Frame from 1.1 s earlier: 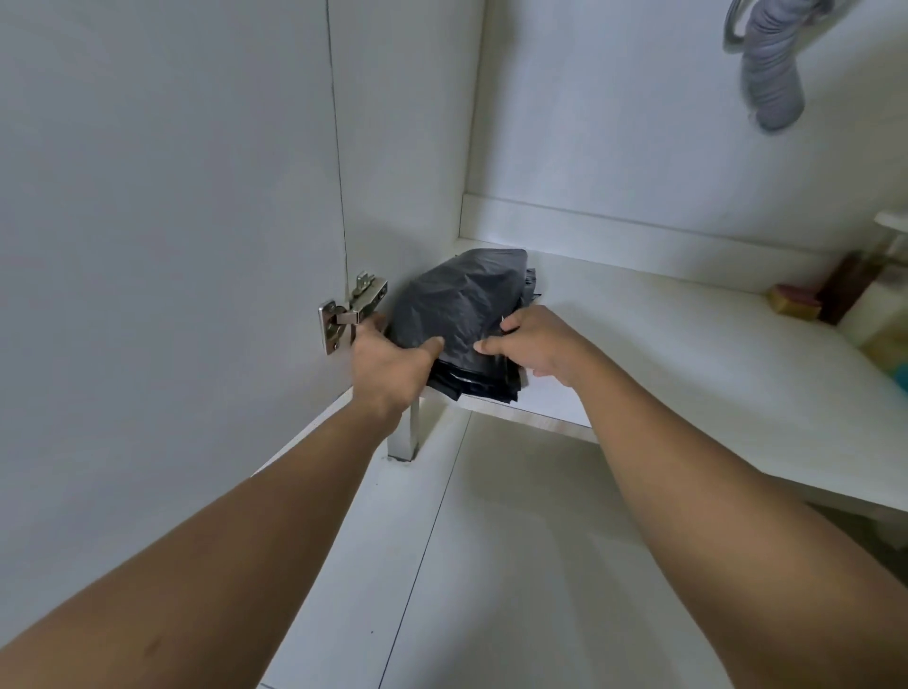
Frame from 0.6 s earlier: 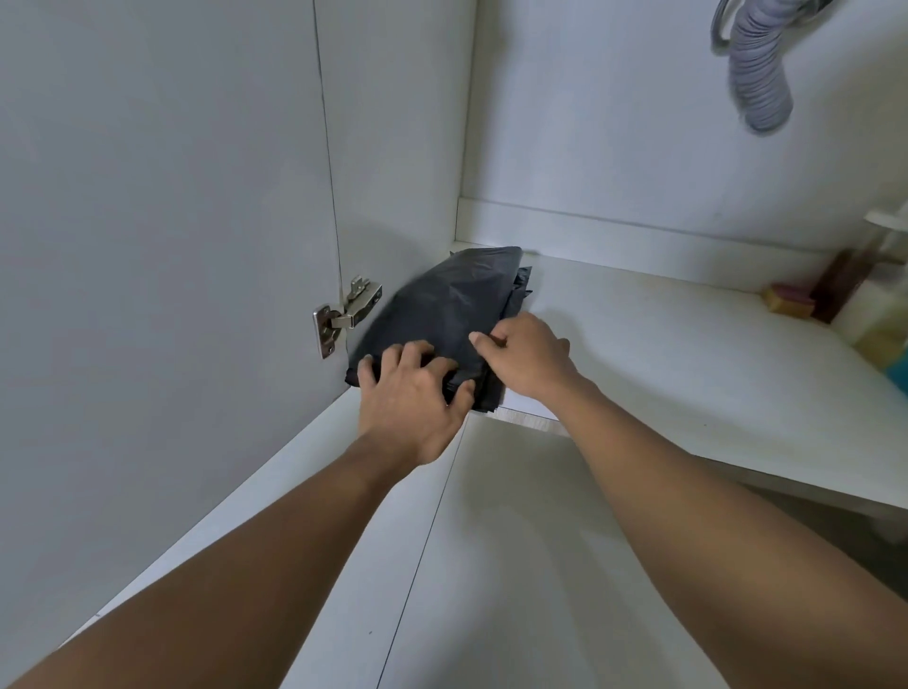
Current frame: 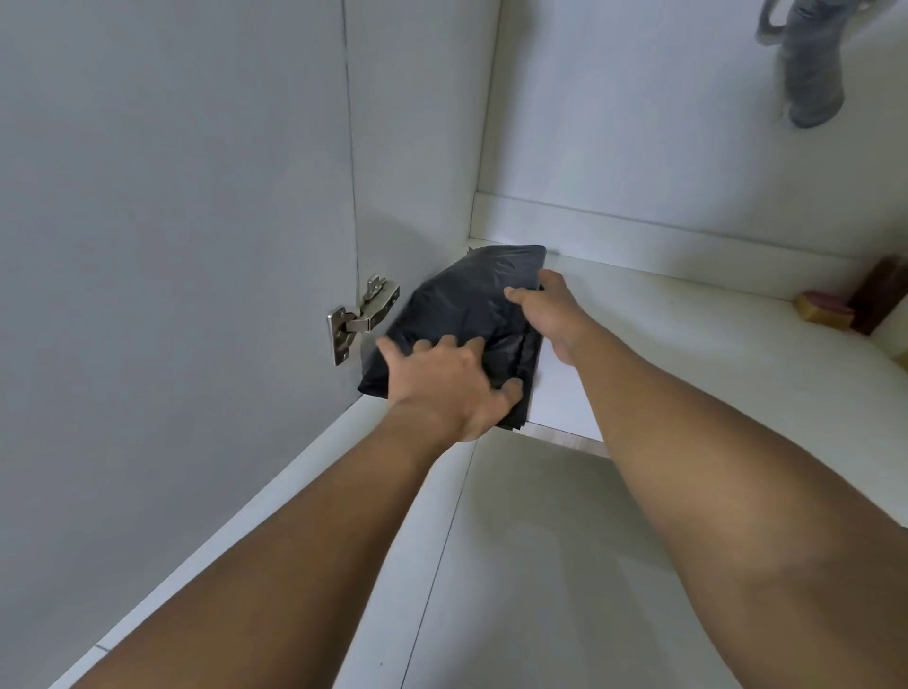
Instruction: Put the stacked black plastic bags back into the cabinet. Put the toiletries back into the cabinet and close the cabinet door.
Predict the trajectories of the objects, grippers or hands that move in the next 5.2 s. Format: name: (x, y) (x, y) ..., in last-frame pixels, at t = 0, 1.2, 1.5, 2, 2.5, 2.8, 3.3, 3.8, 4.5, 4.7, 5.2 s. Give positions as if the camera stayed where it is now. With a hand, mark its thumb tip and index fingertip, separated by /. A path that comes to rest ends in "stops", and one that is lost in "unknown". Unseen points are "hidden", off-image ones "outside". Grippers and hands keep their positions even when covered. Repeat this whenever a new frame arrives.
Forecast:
stack of black plastic bags: (463, 324) (473, 306) (464, 315) (477, 307) (457, 312) (463, 302) (461, 293) (461, 293) hidden hidden hidden
light wood cabinet door: (170, 270) (170, 270) (170, 270) (170, 270) (170, 270) (170, 270) (170, 270) (189, 287) (545, 254) (578, 232) (605, 203)
left hand: (515, 373)/(480, 339) (522, 354)/(483, 312) (521, 356)/(483, 315) (495, 343)/(472, 339) (465, 400)/(456, 372) (455, 400)/(450, 343) outside unknown
right hand: (498, 287)/(531, 278) (520, 214)/(520, 203) (474, 278)/(472, 270) (529, 355)/(506, 364) (502, 373)/(491, 376) (505, 375)/(493, 349) outside unknown

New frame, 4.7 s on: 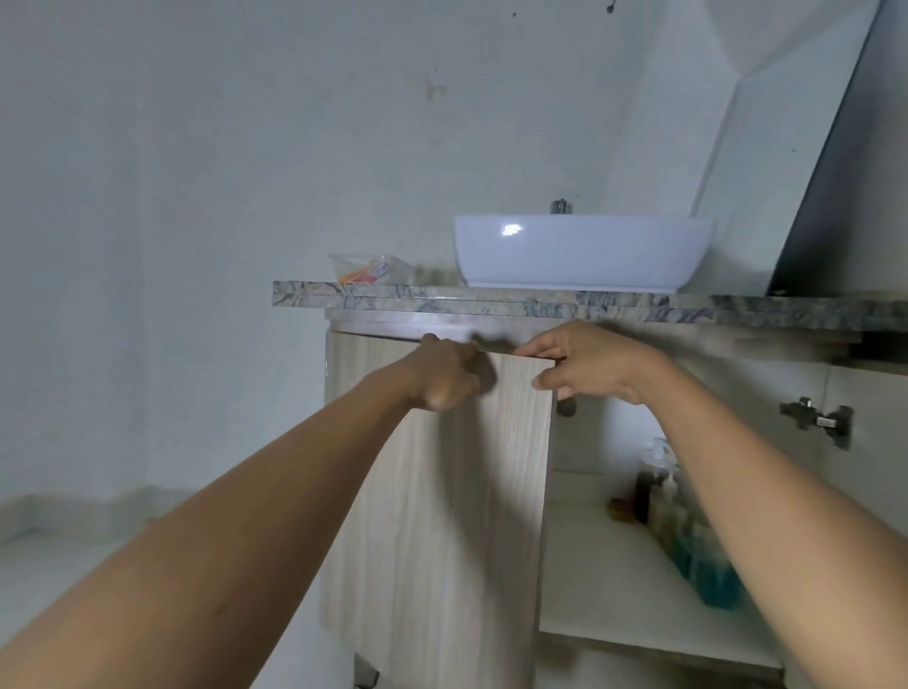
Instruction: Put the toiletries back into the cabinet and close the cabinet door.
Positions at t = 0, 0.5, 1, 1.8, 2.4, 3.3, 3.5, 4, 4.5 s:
light wood cabinet door: (433, 511) (441, 499) (442, 490) (437, 483) stops
light wood cabinet door: (868, 462) (868, 462) (868, 462) outside outside (766, 567) (722, 535) (693, 506) (689, 500)
left hand: (480, 385)/(476, 376) (499, 415)/(499, 356) (495, 424)/(493, 373) (765, 444)/(741, 388) outside (643, 380)/(631, 371) (597, 365)/(601, 362) (580, 378)/(568, 332) (564, 395)/(565, 355)
right hand: (529, 385)/(515, 357) (566, 374)/(543, 353) (559, 410)/(544, 363) outside/(900, 369) outside (677, 379)/(660, 360) (634, 377)/(625, 352) (613, 393)/(595, 344) (606, 404)/(594, 345)

